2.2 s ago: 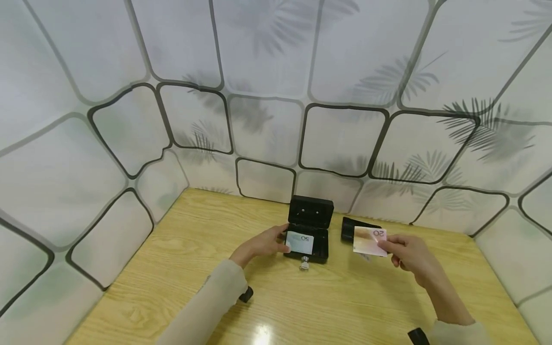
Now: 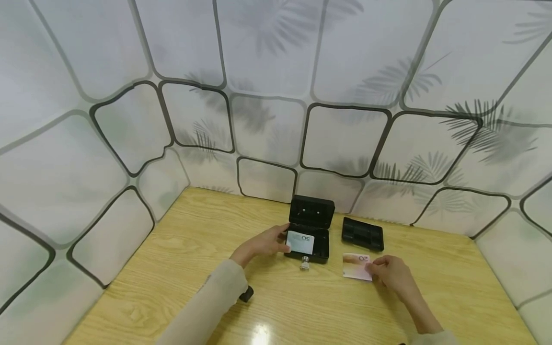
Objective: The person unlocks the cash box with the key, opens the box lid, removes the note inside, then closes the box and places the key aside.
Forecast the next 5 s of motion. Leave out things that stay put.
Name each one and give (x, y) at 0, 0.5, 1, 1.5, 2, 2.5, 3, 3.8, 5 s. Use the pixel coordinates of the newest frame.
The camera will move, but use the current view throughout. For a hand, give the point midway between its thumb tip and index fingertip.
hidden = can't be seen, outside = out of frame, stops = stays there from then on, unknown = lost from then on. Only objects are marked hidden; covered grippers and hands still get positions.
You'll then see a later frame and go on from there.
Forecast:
right hand: (369, 265) (351, 245) (317, 239) (311, 243) stops

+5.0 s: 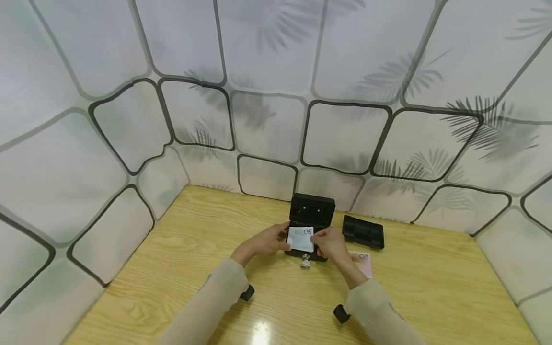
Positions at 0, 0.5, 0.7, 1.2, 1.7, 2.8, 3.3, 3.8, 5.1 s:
green 50 banknote: (301, 239) (301, 238) (301, 238) (305, 233) (306, 231) (368, 238) (394, 259) (391, 272) (387, 273)
right hand: (311, 239) (312, 238) (312, 238) (316, 237) (319, 232) (377, 243) (404, 263) (403, 273) (351, 243)

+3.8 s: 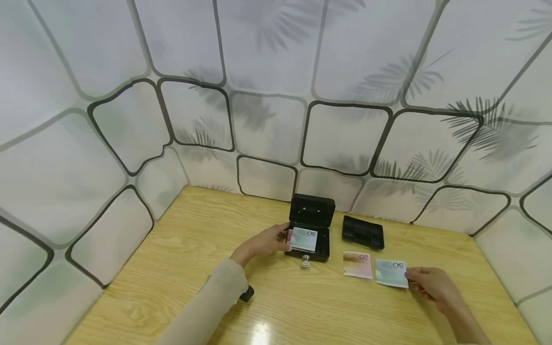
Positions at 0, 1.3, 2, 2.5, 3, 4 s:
green 50 banknote: (304, 240) (304, 240) (304, 240) (303, 240) (301, 236) (307, 228)
right hand: (403, 274) (352, 244) (316, 237) (312, 248) (307, 240) (314, 234)

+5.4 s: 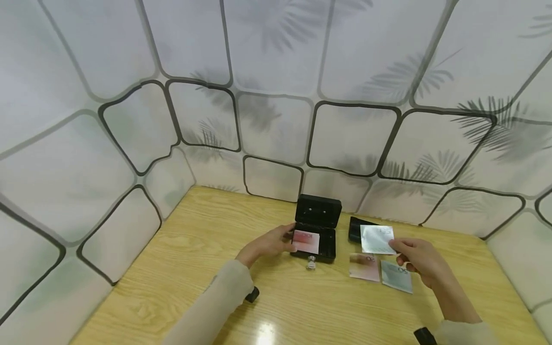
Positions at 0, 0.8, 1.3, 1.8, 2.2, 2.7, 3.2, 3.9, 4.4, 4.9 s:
green 50 banknote: (377, 240) (438, 269) (434, 284) stops
right hand: (386, 244) (447, 276) (445, 290) unknown

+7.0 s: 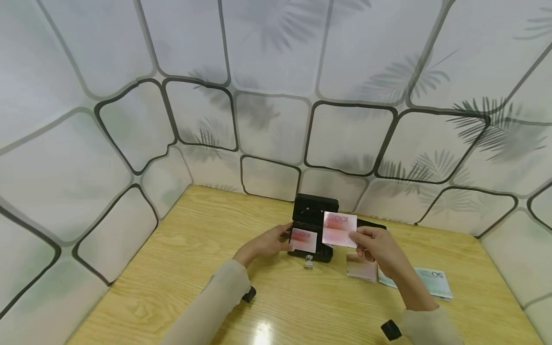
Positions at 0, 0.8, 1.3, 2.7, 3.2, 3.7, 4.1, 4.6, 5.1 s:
red-pink 100 banknote: (340, 229) (385, 263) (388, 288) (363, 298) (368, 304) (362, 301) (361, 301) (356, 294) (356, 294)
right hand: (350, 239) (395, 272) (400, 296) (374, 306) (383, 305) (378, 309) (377, 306) (383, 275) (332, 237)

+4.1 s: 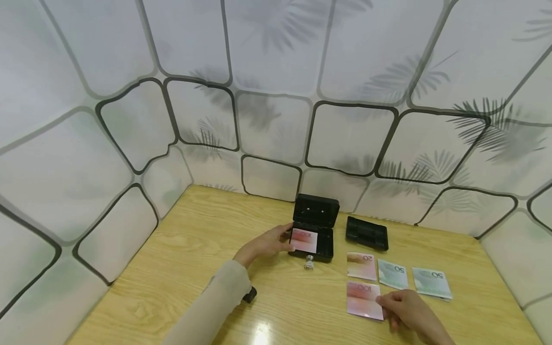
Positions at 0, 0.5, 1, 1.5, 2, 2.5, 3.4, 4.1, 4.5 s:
red-pink 100 banknote: (304, 241) (304, 241) (304, 241) (304, 240) (303, 239) (302, 238) (320, 221) (367, 240) (396, 258)
right hand: (378, 306) (383, 275) (332, 237) (318, 241) (315, 237) (310, 239) (330, 227) (380, 245) (408, 264)

